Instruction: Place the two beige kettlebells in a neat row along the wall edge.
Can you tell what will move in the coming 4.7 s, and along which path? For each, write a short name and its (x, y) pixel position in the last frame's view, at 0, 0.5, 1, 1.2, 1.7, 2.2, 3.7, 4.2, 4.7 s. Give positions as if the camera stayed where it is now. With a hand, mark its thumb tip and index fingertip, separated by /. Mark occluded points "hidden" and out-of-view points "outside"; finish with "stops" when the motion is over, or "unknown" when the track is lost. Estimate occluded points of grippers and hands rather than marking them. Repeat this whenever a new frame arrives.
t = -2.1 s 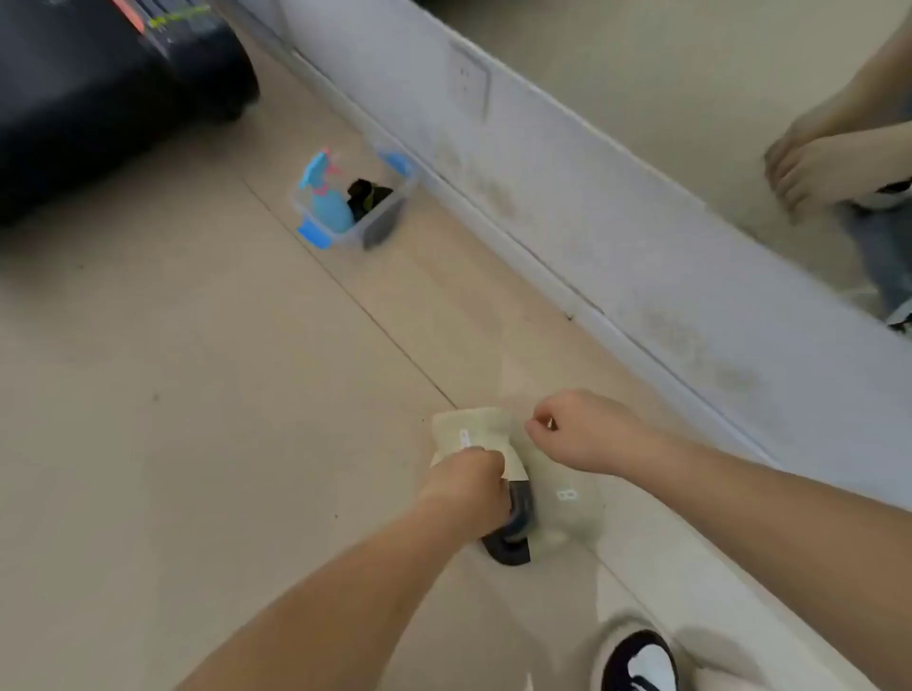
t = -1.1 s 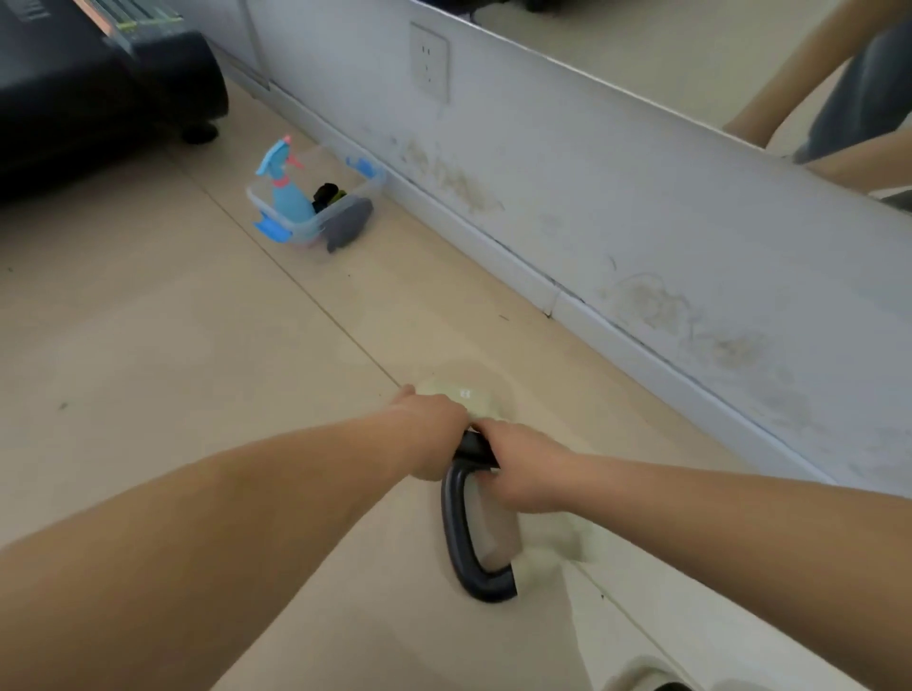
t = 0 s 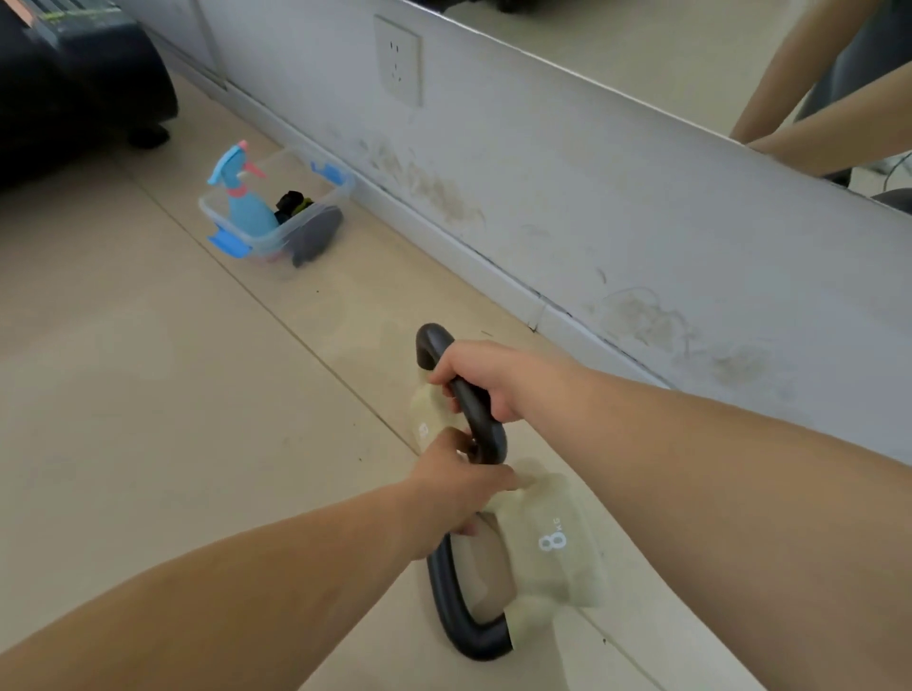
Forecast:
large beige kettlebell marked 8: (450, 406) (501, 404) (656, 447) (652, 441) (636, 425) (625, 405) stops
left hand: (518, 464)/(487, 449) (557, 472)/(552, 452) (681, 504)/(675, 495) (663, 479)/(653, 474) (636, 474)/(640, 462) (602, 424)/(607, 413) (606, 431)/(596, 426) (608, 437)/(596, 430) (602, 447)/(579, 419)
right hand: (434, 384)/(436, 384) (534, 392)/(537, 396) (678, 424)/(690, 439) (657, 403)/(666, 425) (646, 392)/(665, 391) (636, 358)/(646, 369) (622, 391)/(613, 396) (618, 393)/(620, 398) (611, 364)/(624, 403)

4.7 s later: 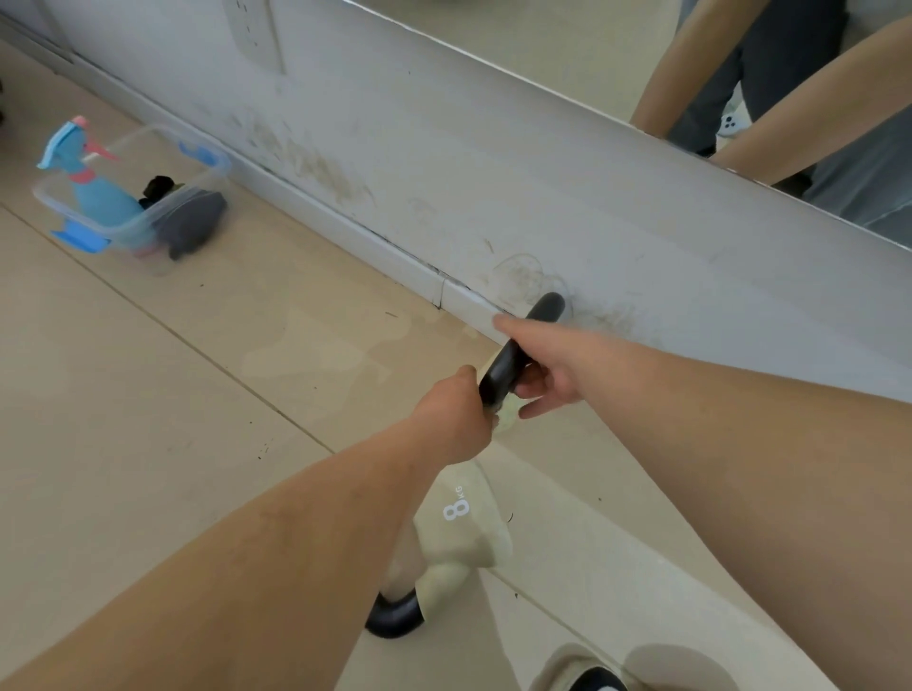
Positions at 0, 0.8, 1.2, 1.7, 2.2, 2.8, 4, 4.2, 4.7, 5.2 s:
large beige kettlebell marked 8: (445, 534) (419, 533) (416, 527) (421, 550) (452, 527) (572, 463) (568, 411) (583, 426) (575, 409) (574, 405)
left hand: (491, 410)/(471, 387) (363, 564)/(347, 563) (372, 565)/(339, 555) (390, 579)/(368, 590) (444, 545)/(421, 540) (607, 512)/(577, 475) (575, 454)/(574, 451) (571, 467)/(577, 466) (577, 464)/(585, 457) (557, 431)/(561, 433)
right hand: (494, 328)/(512, 366) (427, 501)/(456, 517) (404, 526)/(405, 534) (442, 501)/(425, 491) (472, 446)/(473, 451) (555, 427)/(566, 407) (573, 382)/(582, 368) (588, 395)/(601, 383) (579, 381)/(593, 370) (563, 369)/(587, 379)

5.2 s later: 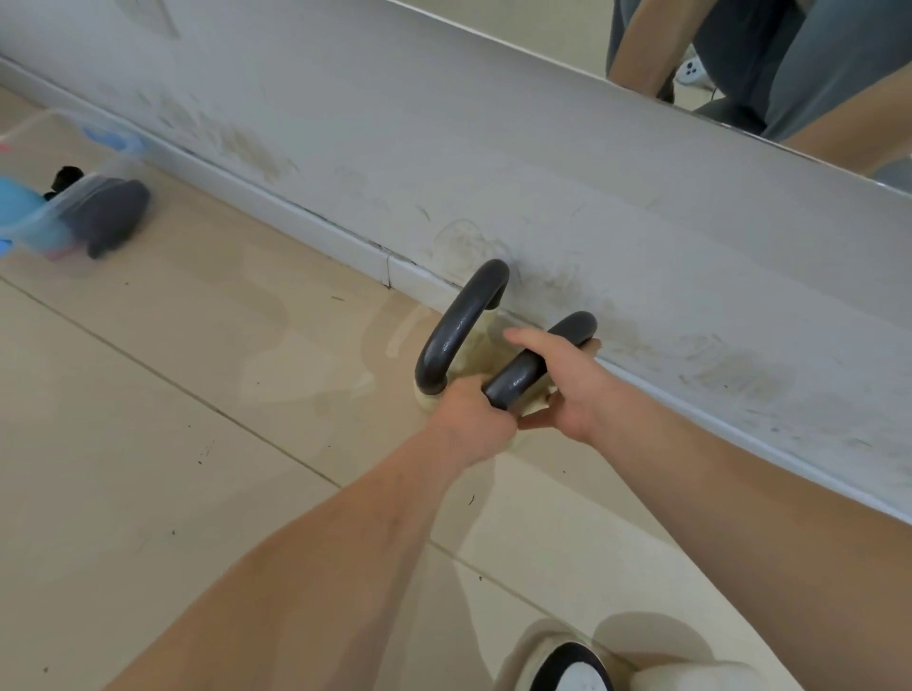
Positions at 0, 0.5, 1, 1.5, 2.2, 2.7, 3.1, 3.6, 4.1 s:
left hand: (505, 407)/(507, 409) (519, 422)/(525, 408) (489, 474)/(469, 441) (536, 431)/(545, 403) (537, 426)/(544, 417) (524, 424)/(530, 417) (544, 421)/(528, 413) (533, 418)/(518, 397) (537, 419)/(517, 403)
right hand: (504, 340)/(533, 349) (510, 361)/(529, 340) (484, 332)/(545, 318) (518, 370)/(537, 324) (521, 363)/(548, 313) (520, 359)/(548, 317) (507, 342)/(548, 314) (507, 374)/(523, 344) (502, 365)/(522, 347)

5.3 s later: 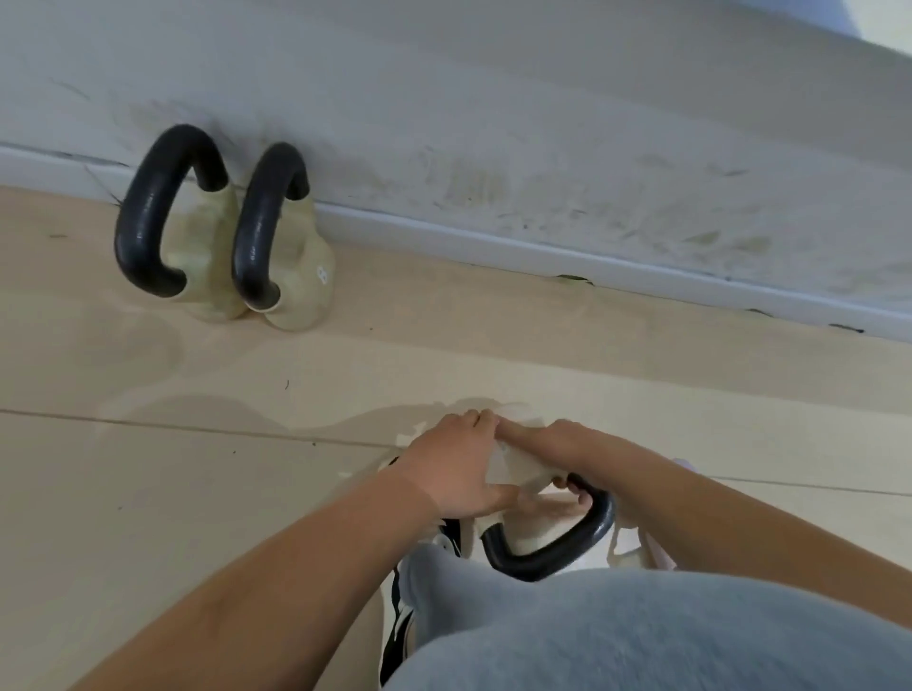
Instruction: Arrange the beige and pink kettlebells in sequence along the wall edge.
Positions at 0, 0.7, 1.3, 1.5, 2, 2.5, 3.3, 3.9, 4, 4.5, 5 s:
small cream kettlebell: (534, 499) (455, 380) (362, 268) (364, 260) (364, 262) (354, 263) (365, 262) (368, 259) (367, 260) stops
left hand: (529, 489)/(496, 425) (506, 408)/(484, 416) (380, 290)/(373, 295) (380, 282)/(376, 287) (364, 290)/(354, 287) (361, 290)/(355, 289) (356, 287)/(352, 282) (364, 290)/(361, 283) (344, 312)/(358, 284) (392, 342)/(386, 325) (569, 446)/(566, 429)
right hand: (485, 416)/(532, 471) (447, 346)/(443, 335) (373, 227)/(372, 223) (363, 232)/(377, 207) (355, 248)/(365, 235) (348, 247)/(347, 228) (353, 240)/(358, 223) (353, 235)/(360, 223) (346, 230)/(358, 222) (407, 264)/(410, 283) (537, 538)/(569, 495)

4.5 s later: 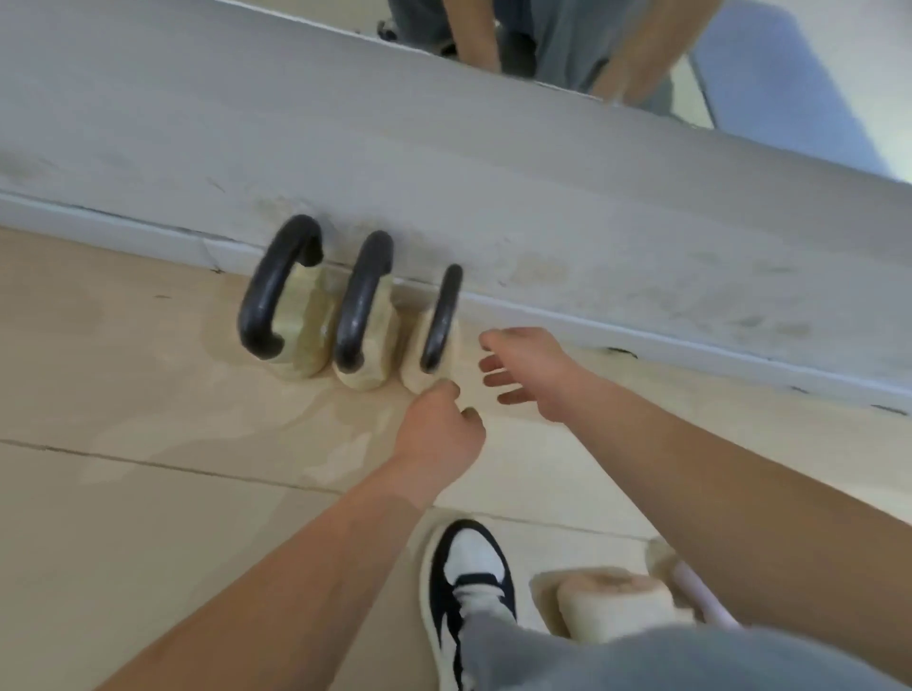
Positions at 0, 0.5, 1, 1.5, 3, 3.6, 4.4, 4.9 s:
small cream kettlebell: (616, 608) (616, 608) (602, 627) (601, 588) (523, 390) (494, 343) (500, 355) (500, 351)
left hand: (465, 410)/(456, 392) (634, 520)/(627, 501) (586, 518)/(582, 500) (587, 549)/(586, 530) (546, 430)/(545, 418) (517, 366)/(513, 360) (497, 379)/(500, 372) (503, 376)/(506, 371)
right hand: (481, 339)/(480, 355) (599, 614)/(622, 569) (623, 663)/(607, 575) (657, 656)/(653, 533) (543, 345)/(547, 340) (487, 327)/(494, 305) (494, 348)/(492, 323) (496, 337)/(491, 313)

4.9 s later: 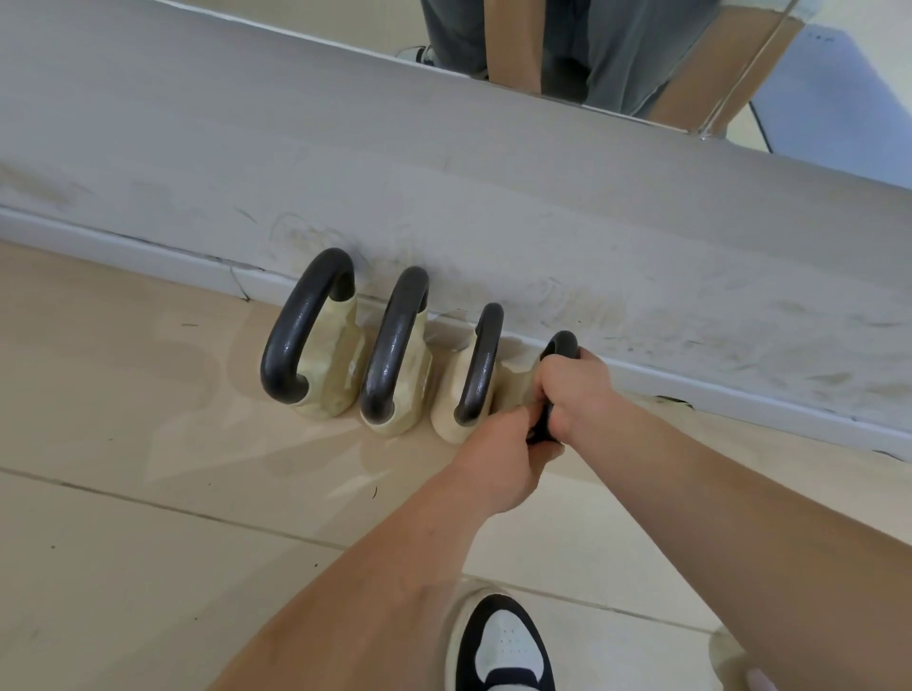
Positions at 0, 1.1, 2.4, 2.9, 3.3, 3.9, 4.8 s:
small cream kettlebell: (542, 396) (546, 399) (548, 392) (548, 392) (547, 387) (541, 391) (582, 451)
left hand: (552, 438)/(555, 431) (495, 403)/(465, 388) (569, 450)/(569, 424) (546, 452)/(534, 405) (559, 435)/(567, 435) (516, 444)/(503, 456) (837, 623)/(754, 600)
right hand: (544, 390)/(539, 362) (553, 375)/(558, 357) (554, 396)/(556, 347) (555, 395)/(555, 347) (553, 395)/(551, 348) (546, 391)/(546, 349) (728, 474)/(709, 478)

